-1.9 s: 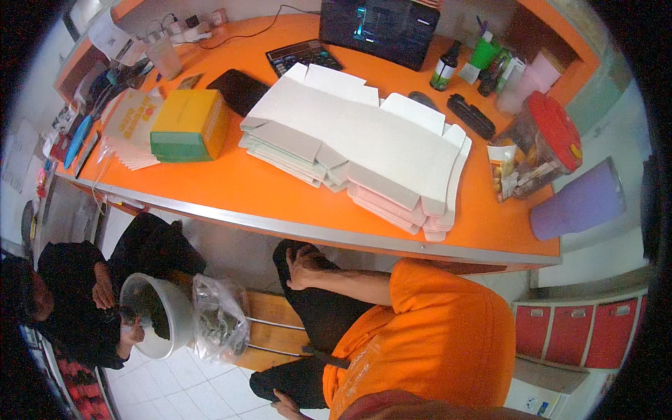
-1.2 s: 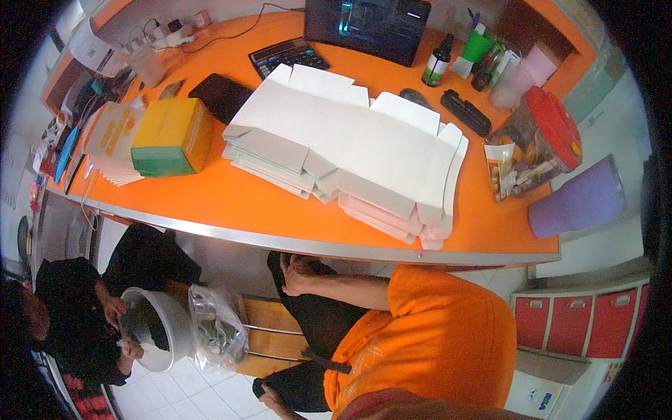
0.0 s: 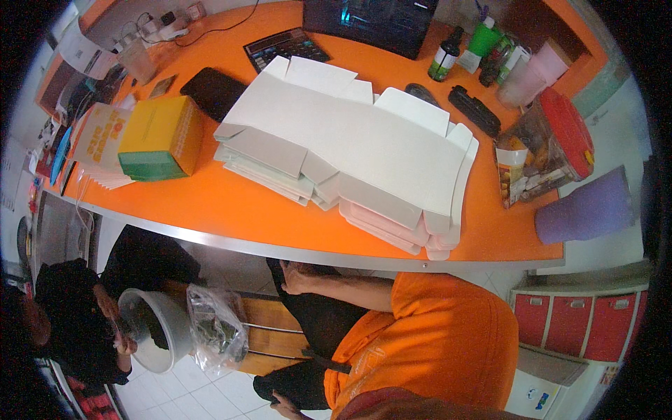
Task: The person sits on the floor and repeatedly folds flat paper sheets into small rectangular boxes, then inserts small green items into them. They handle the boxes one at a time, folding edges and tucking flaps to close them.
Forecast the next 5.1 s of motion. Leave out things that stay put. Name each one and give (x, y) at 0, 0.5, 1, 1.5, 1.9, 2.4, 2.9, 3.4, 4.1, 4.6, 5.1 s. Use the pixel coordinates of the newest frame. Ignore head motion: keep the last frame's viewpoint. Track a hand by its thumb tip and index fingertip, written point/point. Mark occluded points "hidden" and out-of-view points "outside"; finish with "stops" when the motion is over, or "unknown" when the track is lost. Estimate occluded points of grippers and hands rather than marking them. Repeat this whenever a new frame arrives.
left hand: (275, 390)/(275, 401) (289, 390)/(286, 405) (267, 380)/(265, 388) (257, 381)/(256, 392) (267, 386)/(263, 396) (274, 386)/(273, 395) (254, 377)/(245, 385) (279, 388)/(266, 395) (254, 380)/(250, 390) (266, 382)/(259, 395) (275, 382)/(271, 396)
right hand: (281, 287)/(282, 258) (285, 289)/(283, 257) (282, 287)/(282, 253) (282, 288)/(280, 255) (283, 287)/(282, 255) (283, 284)/(282, 250) (277, 279)/(274, 245) unknown

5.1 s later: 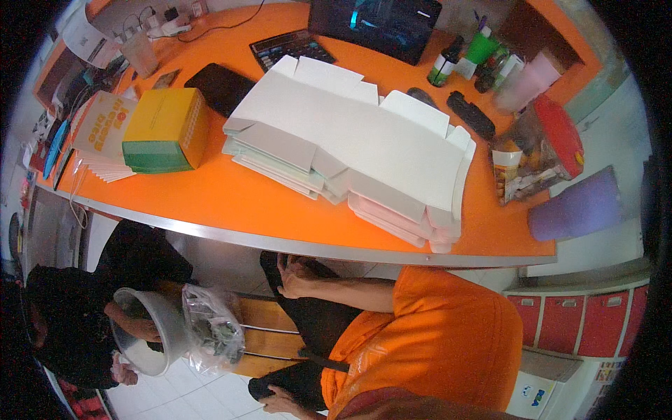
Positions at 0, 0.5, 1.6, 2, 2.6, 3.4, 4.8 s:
left hand: (268, 386)/(265, 400) (245, 380)/(236, 390) (251, 378)/(242, 391) (247, 371)/(237, 383) (267, 385)/(261, 399) (248, 374)/(236, 382) (244, 379)/(236, 387)

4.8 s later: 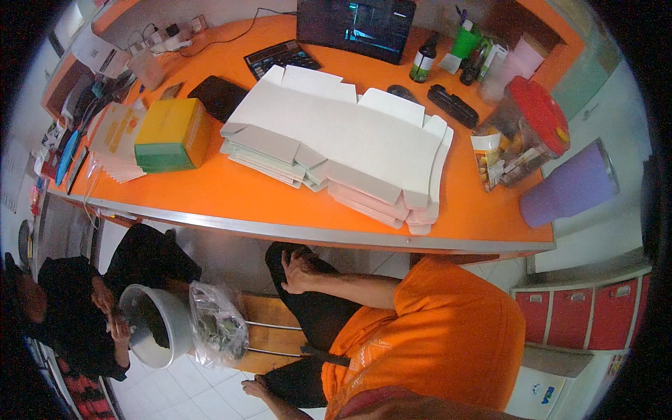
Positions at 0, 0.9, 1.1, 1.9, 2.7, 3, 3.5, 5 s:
left hand: (253, 375)/(244, 382) (260, 384)/(254, 389) (249, 380)/(245, 388) (268, 387)/(264, 394) (260, 385)/(256, 387) (257, 386)/(254, 390) (259, 385)/(254, 390) (268, 382)/(262, 391)

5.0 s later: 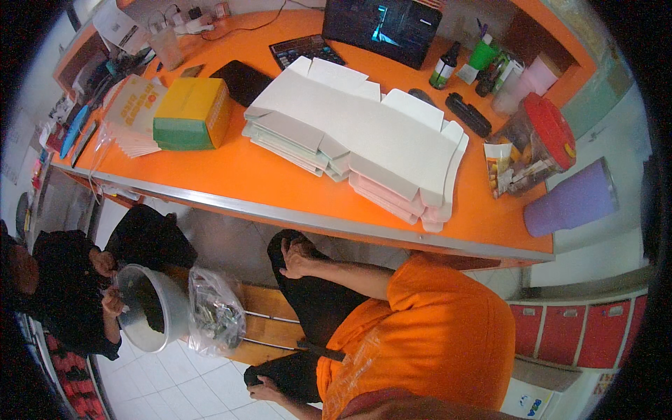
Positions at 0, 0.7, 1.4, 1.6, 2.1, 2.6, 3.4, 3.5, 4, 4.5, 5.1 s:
printed cardboard food box blank: (354, 130) (354, 130) (354, 130) (354, 130) (354, 130) (358, 119) (326, 31) outside (226, 353) (233, 338) (258, 339)
left hand: (257, 377)/(251, 387) (261, 376)/(255, 388) (252, 369)/(244, 380) (252, 366)/(246, 377) (262, 372)/(266, 379) (274, 325)/(289, 330) (280, 326)/(290, 329) (279, 328)/(287, 329) (213, 385)/(230, 383) (257, 340)/(259, 338) (268, 340)/(264, 334)
right hand: (281, 270)/(284, 240) (294, 286)/(298, 255) (281, 270)/(286, 240) (283, 266)/(287, 237) (295, 315)/(288, 296) (306, 119)/(310, 112) (340, 26)/(341, 8) outside (276, 377)/(273, 370) (292, 367)/(277, 362) (284, 331)/(283, 324)

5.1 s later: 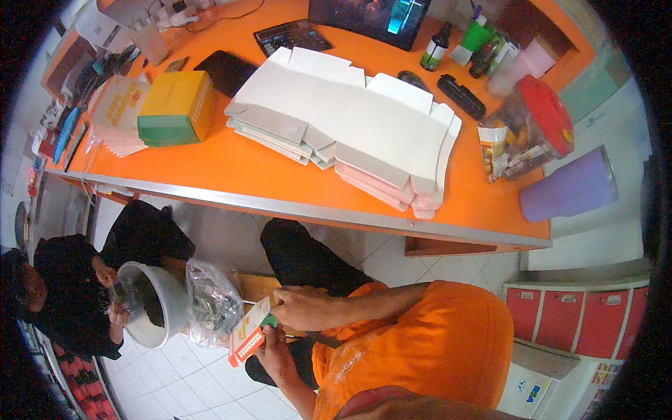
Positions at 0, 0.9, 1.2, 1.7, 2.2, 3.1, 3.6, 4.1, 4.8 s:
printed cardboard food box blank: (255, 328) (265, 354) (258, 354) (251, 342) (253, 352) (277, 326) (293, 367) (256, 338) (264, 335)
left hand: (266, 329)/(261, 322) (266, 313)/(250, 311) (263, 314)/(248, 310) (274, 317)/(263, 312) (282, 316)/(274, 313) (316, 335)/(308, 331) (289, 341)/(289, 335) (280, 335)/(286, 328) (293, 339)/(301, 342)
right hand: (281, 319)/(278, 312) (280, 314)/(278, 308) (279, 317)/(274, 313) (279, 329)/(277, 324) (284, 331)/(285, 309) (303, 310)/(298, 302) (290, 328)/(278, 324) (281, 332)/(279, 325) (291, 336)/(292, 330)

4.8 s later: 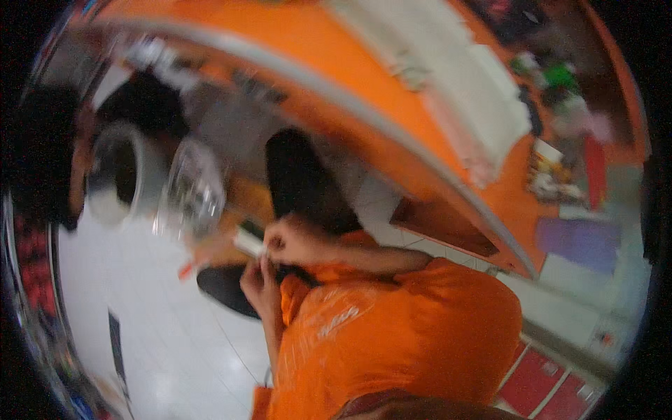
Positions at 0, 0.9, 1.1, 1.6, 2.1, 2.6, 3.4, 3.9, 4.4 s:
printed cardboard food box blank: (237, 244) (247, 260) (244, 261) (231, 260) (212, 253) (214, 227) (246, 249) (246, 251) (253, 238)
left hand: (266, 258)/(272, 264) (280, 263)/(290, 266) (280, 263)/(288, 266) (276, 263)/(276, 260) (264, 255)/(260, 246) (267, 257)/(255, 245) (224, 252)/(219, 236) (230, 246)/(229, 238) (251, 238)/(246, 232)
right hand: (269, 254)/(272, 247) (284, 265)/(286, 257) (284, 264)/(288, 258) (281, 262)/(280, 263) (269, 261)/(273, 253) (248, 242)/(260, 222) (258, 243)/(245, 233) (257, 236)/(254, 228) (268, 229)/(262, 223)

